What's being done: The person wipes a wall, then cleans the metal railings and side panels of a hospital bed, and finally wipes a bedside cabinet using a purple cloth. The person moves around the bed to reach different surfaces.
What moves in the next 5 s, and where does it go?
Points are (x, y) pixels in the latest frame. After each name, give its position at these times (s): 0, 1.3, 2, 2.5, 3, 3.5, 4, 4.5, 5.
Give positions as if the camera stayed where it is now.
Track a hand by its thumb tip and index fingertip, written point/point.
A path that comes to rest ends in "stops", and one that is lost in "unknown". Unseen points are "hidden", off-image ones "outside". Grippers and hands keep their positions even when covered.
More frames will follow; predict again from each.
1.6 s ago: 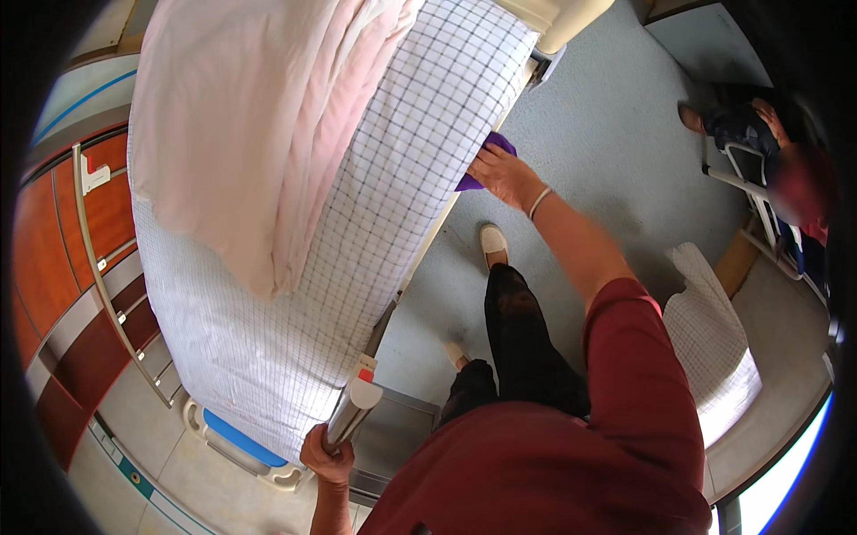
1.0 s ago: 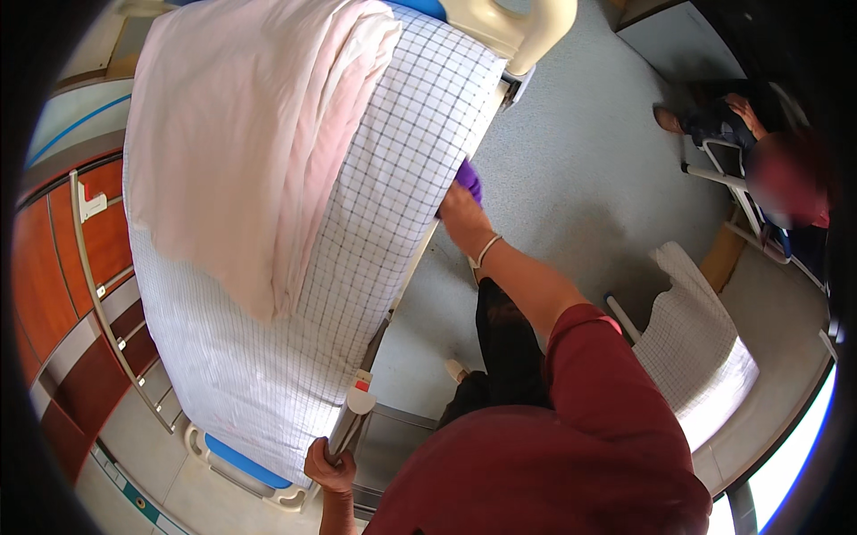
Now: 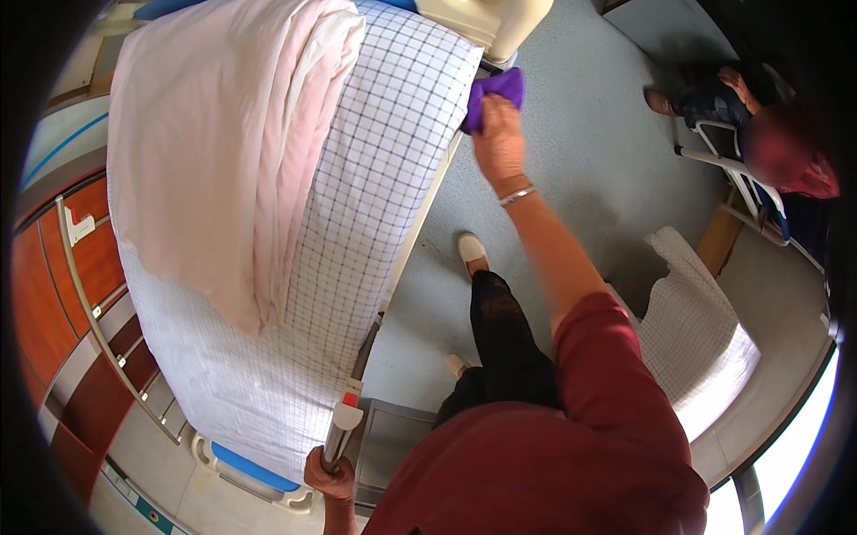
purple cloth: (495, 94) (486, 73) (491, 101) (476, 104) (489, 65) (457, 156) (402, 295) (378, 375) (323, 419)
metal bed side rail: (335, 445) (321, 437) (323, 440) (327, 428) (316, 432) (335, 436) (348, 408) (337, 356) (319, 336)
left hand: (331, 459)/(317, 450) (327, 454)/(310, 449) (330, 457)/(312, 450) (332, 452)/(314, 447) (327, 452)/(310, 448) (333, 455)/(314, 448) (338, 445)/(317, 440) (340, 437)/(320, 436) (421, 458)/(412, 450)
right hand: (477, 128)/(487, 102) (459, 103)/(467, 73) (453, 112)/(470, 83) (458, 126)/(472, 107) (473, 93)/(473, 69) (435, 192)/(425, 166) (399, 292)/(394, 284) (383, 367)/(363, 357) (337, 420)/(312, 418)

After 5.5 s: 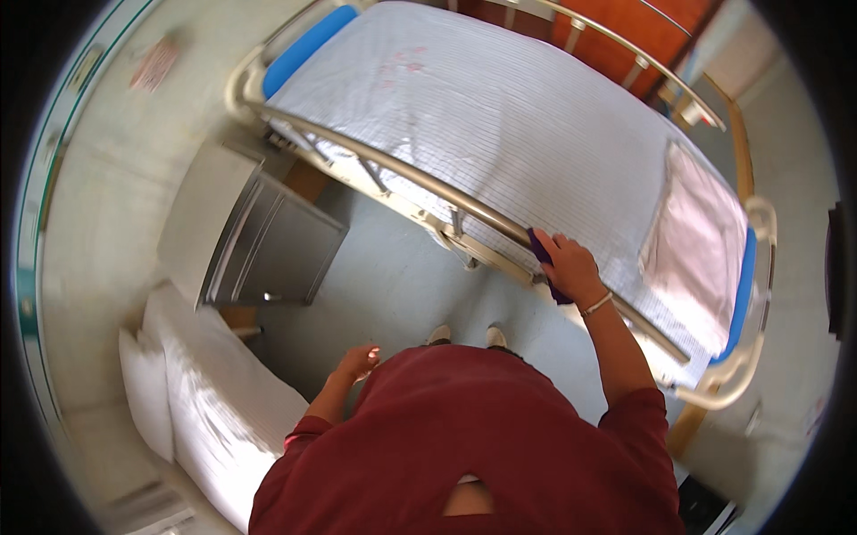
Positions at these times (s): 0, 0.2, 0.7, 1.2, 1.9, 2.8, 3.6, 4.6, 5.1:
purple cloth: (546, 262) (527, 254) (433, 203) (358, 151) (294, 117) (211, 146) (182, 199) (205, 268) (201, 268)
left hand: (375, 359)/(374, 349) (391, 384)/(389, 376) (408, 399)/(406, 390) (336, 378)/(336, 377) (210, 307)/(199, 306) (189, 272)/(178, 273) (194, 268)/(182, 266) (195, 287)/(190, 277) (199, 272)/(193, 254)
right hand: (543, 265)/(540, 230) (526, 253)/(524, 217) (425, 179)/(421, 159) (345, 140)/(343, 114) (280, 106)/(280, 90) (208, 163)/(206, 158) (180, 223)/(176, 214) (205, 269)/(207, 264) (262, 299)/(268, 294)

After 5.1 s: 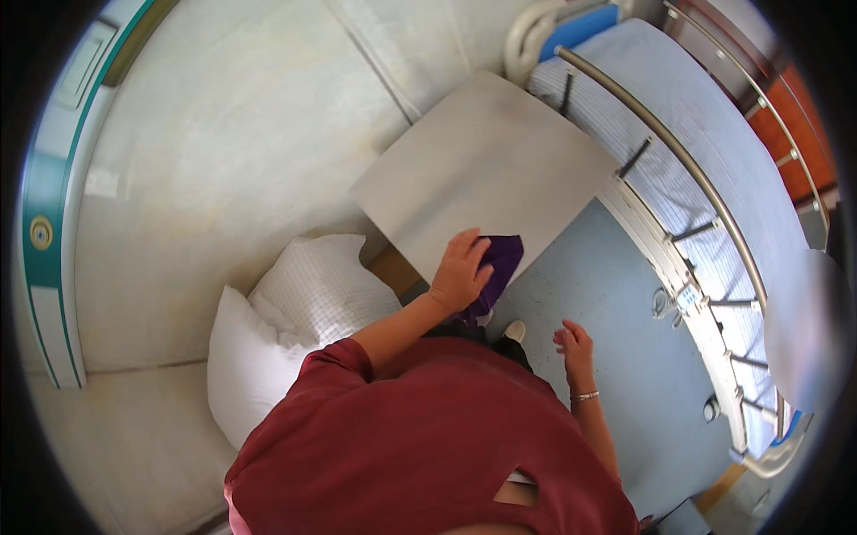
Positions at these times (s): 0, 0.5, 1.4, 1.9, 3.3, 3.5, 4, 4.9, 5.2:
purple cloth: (497, 265) (506, 248) (395, 181) (507, 236) (539, 231) (501, 273) (384, 193) (525, 250) (423, 184)
left hand: (485, 268)/(482, 238) (511, 285)/(528, 255) (404, 178)/(403, 155) (504, 264)/(527, 244) (537, 271)/(551, 264) (493, 310)/(512, 305) (412, 193)/(409, 172) (527, 277)/(541, 255) (428, 185)/(428, 168)
right hand: (566, 329)/(563, 321) (541, 408)/(541, 404) (498, 451)/(494, 446) (500, 470)/(486, 467) (498, 472)/(484, 468) (505, 469)/(490, 464) (513, 467)/(500, 460) (540, 463)/(530, 460) (534, 467)/(526, 465)

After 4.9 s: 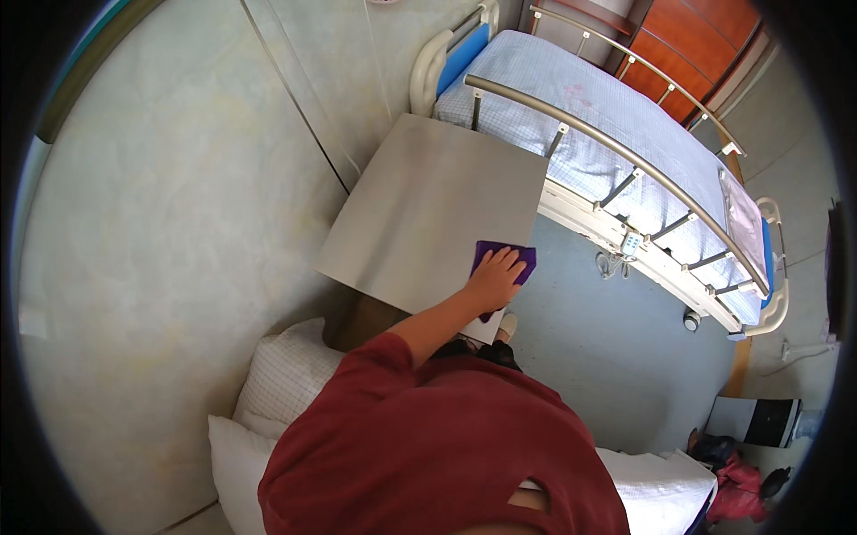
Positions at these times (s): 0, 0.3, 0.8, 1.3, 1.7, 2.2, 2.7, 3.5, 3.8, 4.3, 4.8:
purple cloth: (505, 263) (384, 239) (362, 245) (376, 219) (404, 154) (523, 173) (530, 249) (365, 224) (382, 257) (394, 235) (411, 145)
left hand: (516, 286)/(521, 261) (390, 238)/(384, 221) (379, 242)/(363, 223) (387, 221)/(374, 199) (413, 153)/(403, 135) (537, 178)/(536, 166) (525, 264)/(526, 261) (336, 219)/(337, 214) (358, 255)/(351, 239) (399, 248)/(390, 221) (415, 149)/(403, 133)
right hand: (589, 438)/(578, 442) (587, 444)/(579, 447) (509, 284)/(509, 269) (469, 286)/(470, 260) (468, 290)/(472, 264) (467, 288)/(471, 264) (467, 287)/(466, 271) (553, 344)/(553, 342) (555, 336)/(556, 332) (467, 294)/(466, 271) (461, 308)/(465, 280)

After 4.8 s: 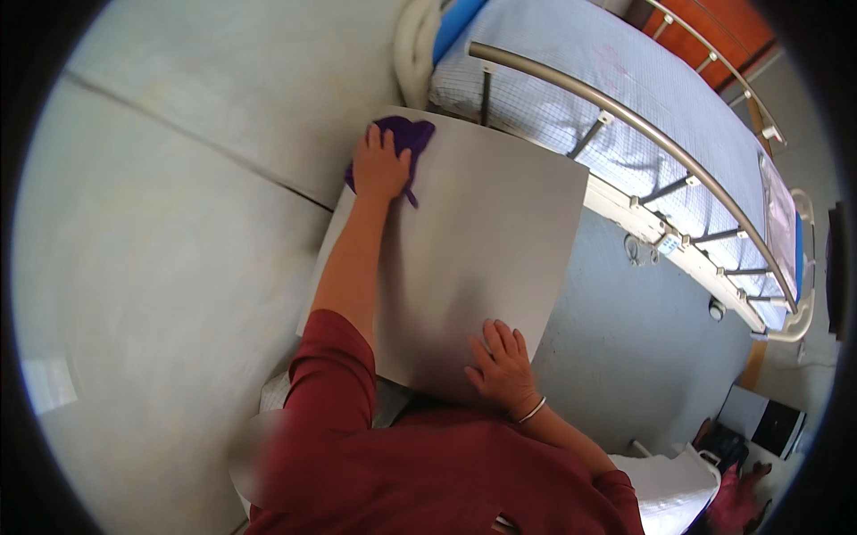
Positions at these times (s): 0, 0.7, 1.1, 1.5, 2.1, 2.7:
purple cloth: (398, 147) (561, 220) (434, 297) (365, 302) (463, 194) (432, 123)
left hand: (404, 151)/(387, 131) (570, 239)/(576, 215) (421, 315)/(430, 293) (367, 323)/(360, 301) (464, 210)/(459, 185) (438, 114)/(434, 102)
right hand: (471, 368)/(475, 339) (469, 365)/(474, 335) (476, 354)/(478, 343) (489, 362)/(487, 351) (494, 372)/(492, 359) (487, 380)/(490, 367)

